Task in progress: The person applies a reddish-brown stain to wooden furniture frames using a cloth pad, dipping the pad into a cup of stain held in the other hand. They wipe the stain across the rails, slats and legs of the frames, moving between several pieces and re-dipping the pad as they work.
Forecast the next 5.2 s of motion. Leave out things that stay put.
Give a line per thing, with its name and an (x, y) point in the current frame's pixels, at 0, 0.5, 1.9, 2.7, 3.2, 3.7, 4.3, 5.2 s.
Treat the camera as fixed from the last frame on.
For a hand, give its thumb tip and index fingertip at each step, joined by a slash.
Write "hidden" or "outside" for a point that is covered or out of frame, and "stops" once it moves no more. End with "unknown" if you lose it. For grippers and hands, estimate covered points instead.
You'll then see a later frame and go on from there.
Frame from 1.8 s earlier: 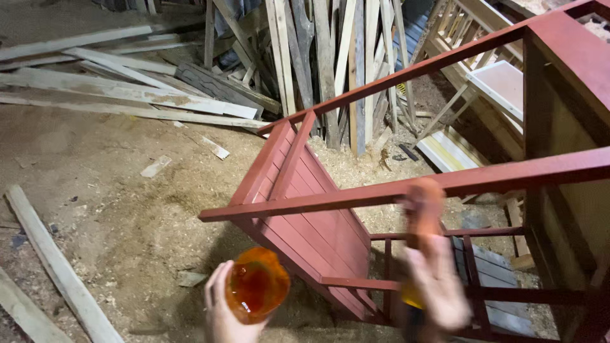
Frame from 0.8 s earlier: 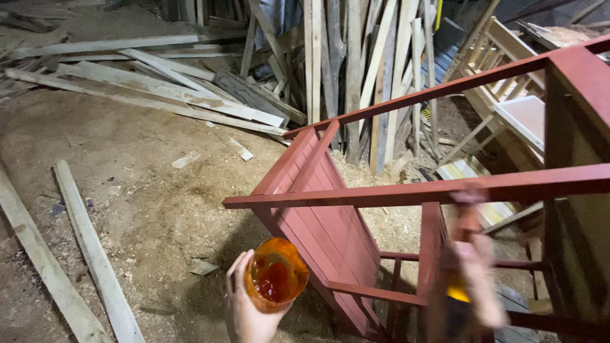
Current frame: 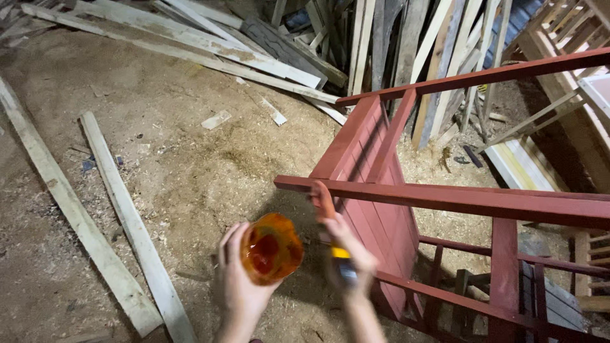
orange plastic stain cup: (271, 250) (308, 249) (257, 240) (262, 234) (243, 236) (229, 234) (246, 229) (312, 262)
yellow-and-black handled brush with cloth pad: (332, 231) (347, 264) (334, 231) (345, 239) (321, 214) (276, 203) (284, 211) (358, 298)
left hand: (288, 275)/(243, 226) (306, 274)/(295, 214) (277, 261)/(232, 226) (283, 253)/(237, 221) (266, 254)/(219, 225) (246, 252)/(204, 223) (263, 249)/(220, 218) (301, 279)/(292, 235)
right hand: (328, 237)/(331, 221) (333, 270)/(331, 249) (335, 240)/(332, 224) (333, 233)/(335, 217) (319, 222)/(317, 205) (279, 212)/(272, 194) (287, 219)/(282, 202) (362, 288)/(353, 277)

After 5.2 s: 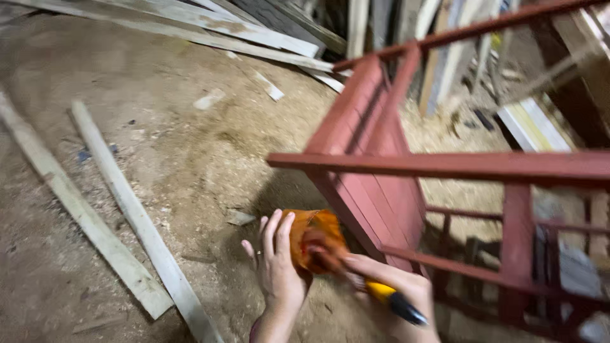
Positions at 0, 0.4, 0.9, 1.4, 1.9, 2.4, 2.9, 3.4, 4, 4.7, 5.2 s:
orange plastic stain cup: (311, 240) (335, 272) (407, 303) outside outside outside (480, 236) (487, 179) (484, 164) (361, 123) (329, 130)
yellow-and-black handled brush with cloth pad: (360, 276) (373, 312) outside outside outside outside outside (585, 303) outside (425, 253) (382, 238)
left hand: (301, 258)/(286, 213) (313, 296)/(322, 253) (412, 333)/(387, 265) outside outside outside/(597, 229) (457, 296)/(476, 167) (490, 254)/(492, 139) (480, 229)/(480, 112) (364, 189)/(349, 87) (330, 200)/(312, 84)
right hand: (364, 265)/(354, 254) (361, 320)/(361, 290) outside outside outside outside outside outside/(609, 297) outside (453, 252)/(454, 254) (431, 232)/(403, 232)

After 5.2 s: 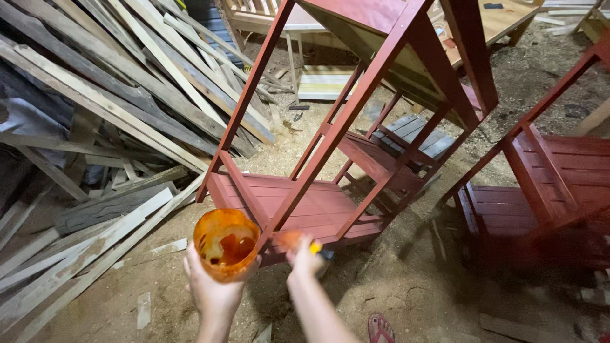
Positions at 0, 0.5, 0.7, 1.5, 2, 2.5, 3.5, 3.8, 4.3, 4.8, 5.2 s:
orange plastic stain cup: (227, 244) (271, 225) (307, 213) (368, 223) (373, 238) (363, 238) (323, 245) (309, 256) (293, 265) (277, 259) (275, 262)
yellow-and-black handled brush with cloth pad: (299, 243) (386, 156) (416, 159) (411, 203) (383, 230) (374, 237) (334, 247) (321, 257) (321, 273) (295, 258) (277, 261)
left hand: (260, 262)/(199, 240) (296, 245)/(248, 209) (328, 231)/(285, 192) (383, 233)/(349, 208) (382, 245)/(357, 224) (375, 244)/(350, 228) (337, 252)/(311, 241) (326, 264)/(296, 252) (305, 268)/(276, 263) (294, 268)/(257, 263) (296, 269)/(260, 264)
right hand: (307, 218)/(303, 229) (396, 149)/(401, 143) (424, 156)/(430, 149) (406, 206)/(404, 195) (381, 239)/(375, 226) (370, 247)/(365, 236) (338, 257)/(325, 251) (325, 267)/(315, 261) (325, 270)/(312, 274) (297, 257)/(286, 260) (285, 259)/(275, 266)

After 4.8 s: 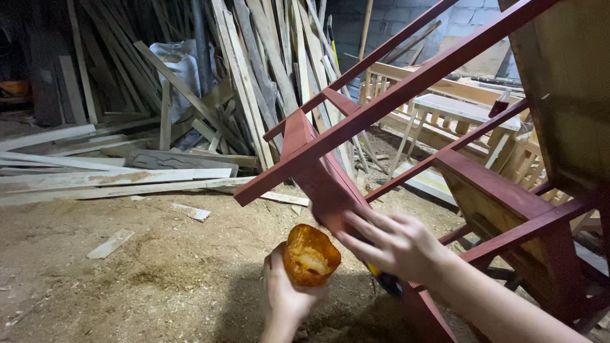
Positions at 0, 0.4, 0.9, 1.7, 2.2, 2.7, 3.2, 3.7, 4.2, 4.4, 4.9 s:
orange plastic stain cup: (311, 256) (306, 258) (303, 256) (286, 251) (268, 253) (274, 255) (278, 254) (272, 258) (281, 258) (277, 254) (299, 272)
yellow-and-black handled brush with cloth pad: (355, 240) (329, 217) (333, 224) (337, 206) (352, 239) (367, 265) (405, 312) (354, 243) (390, 287) (330, 202) (419, 328)
left hand: (327, 289)/(281, 242) (329, 290)/(284, 247) (331, 278)/(288, 236) (313, 279)/(258, 242) (296, 279)/(238, 249) (299, 283)/(249, 247) (306, 283)/(247, 247) (303, 282)/(243, 250) (308, 285)/(252, 251) (308, 279)/(250, 246) (326, 301)/(279, 265)
right hand: (356, 244)/(340, 232) (341, 227)/(322, 219) (336, 228)/(318, 225) (351, 209)/(332, 211) (349, 237)/(333, 233) (364, 263)/(350, 259) (415, 316)/(392, 308) (359, 232)/(344, 234) (399, 275)/(373, 273) (348, 180)/(315, 175) (420, 340)/(403, 318)

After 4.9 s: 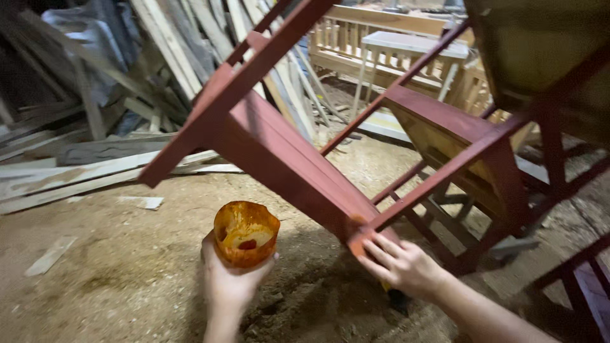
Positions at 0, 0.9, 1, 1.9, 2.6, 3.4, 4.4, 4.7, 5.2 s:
orange plastic stain cup: (245, 235) (235, 235) (237, 236) (231, 236) (234, 235) (251, 235) (258, 232) (272, 240) (327, 281)
yellow-and-black handled brush with cloth pad: (376, 261) (365, 252) (379, 263) (393, 284) (347, 248) (332, 242) (241, 165) (336, 227) (414, 250)
left hand: (277, 258)/(223, 234) (267, 252)/(216, 234) (269, 254)/(216, 235) (262, 253)/(206, 236) (266, 250)/(214, 232) (283, 254)/(236, 232) (288, 250)/(235, 225) (300, 259)/(251, 234) (348, 298)/(305, 261)
right hand: (378, 272)/(360, 256) (361, 261)/(347, 246) (385, 278)/(368, 262) (396, 287)/(372, 278) (347, 248)/(331, 249) (332, 240)/(327, 239) (241, 157)/(225, 161) (336, 226)/(323, 221) (411, 254)/(404, 245)

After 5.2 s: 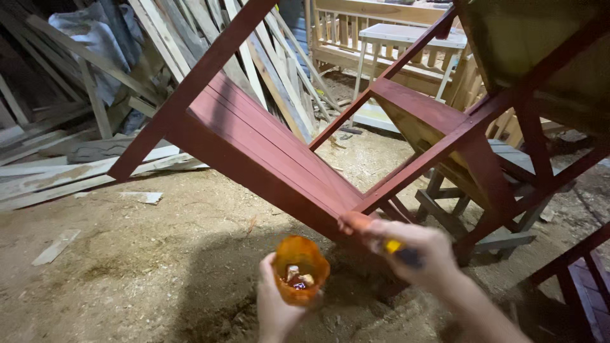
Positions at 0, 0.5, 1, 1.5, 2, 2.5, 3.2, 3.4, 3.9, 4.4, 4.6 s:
orange plastic stain cup: (300, 271) (370, 273) (366, 270) (370, 294) (344, 301) (330, 301) (316, 296) (323, 297) (330, 296) (327, 288) (336, 293)
yellow-and-black handled brush with cloth pad: (379, 240) (395, 259) (406, 242) (438, 312) (409, 319) (378, 303) (344, 293) (355, 289) (398, 307) (395, 301) (420, 315)
left hand: (320, 288)/(280, 251) (389, 293)/(345, 248) (384, 293)/(342, 244) (388, 322)/(350, 274) (360, 325)/(342, 294) (348, 320)/(336, 290) (347, 310)/(334, 284) (344, 313)/(332, 286) (350, 318)/(316, 280) (350, 312)/(312, 277) (353, 316)/(317, 279)
right hand: (378, 244)/(368, 234) (392, 279)/(382, 255) (399, 262)/(390, 239) (448, 311)/(451, 297) (415, 313)/(424, 307) (373, 302)/(385, 291) (339, 290)/(350, 278) (351, 293)/(360, 279) (391, 302)/(400, 294) (388, 295)/(398, 284) (414, 301)/(427, 296)

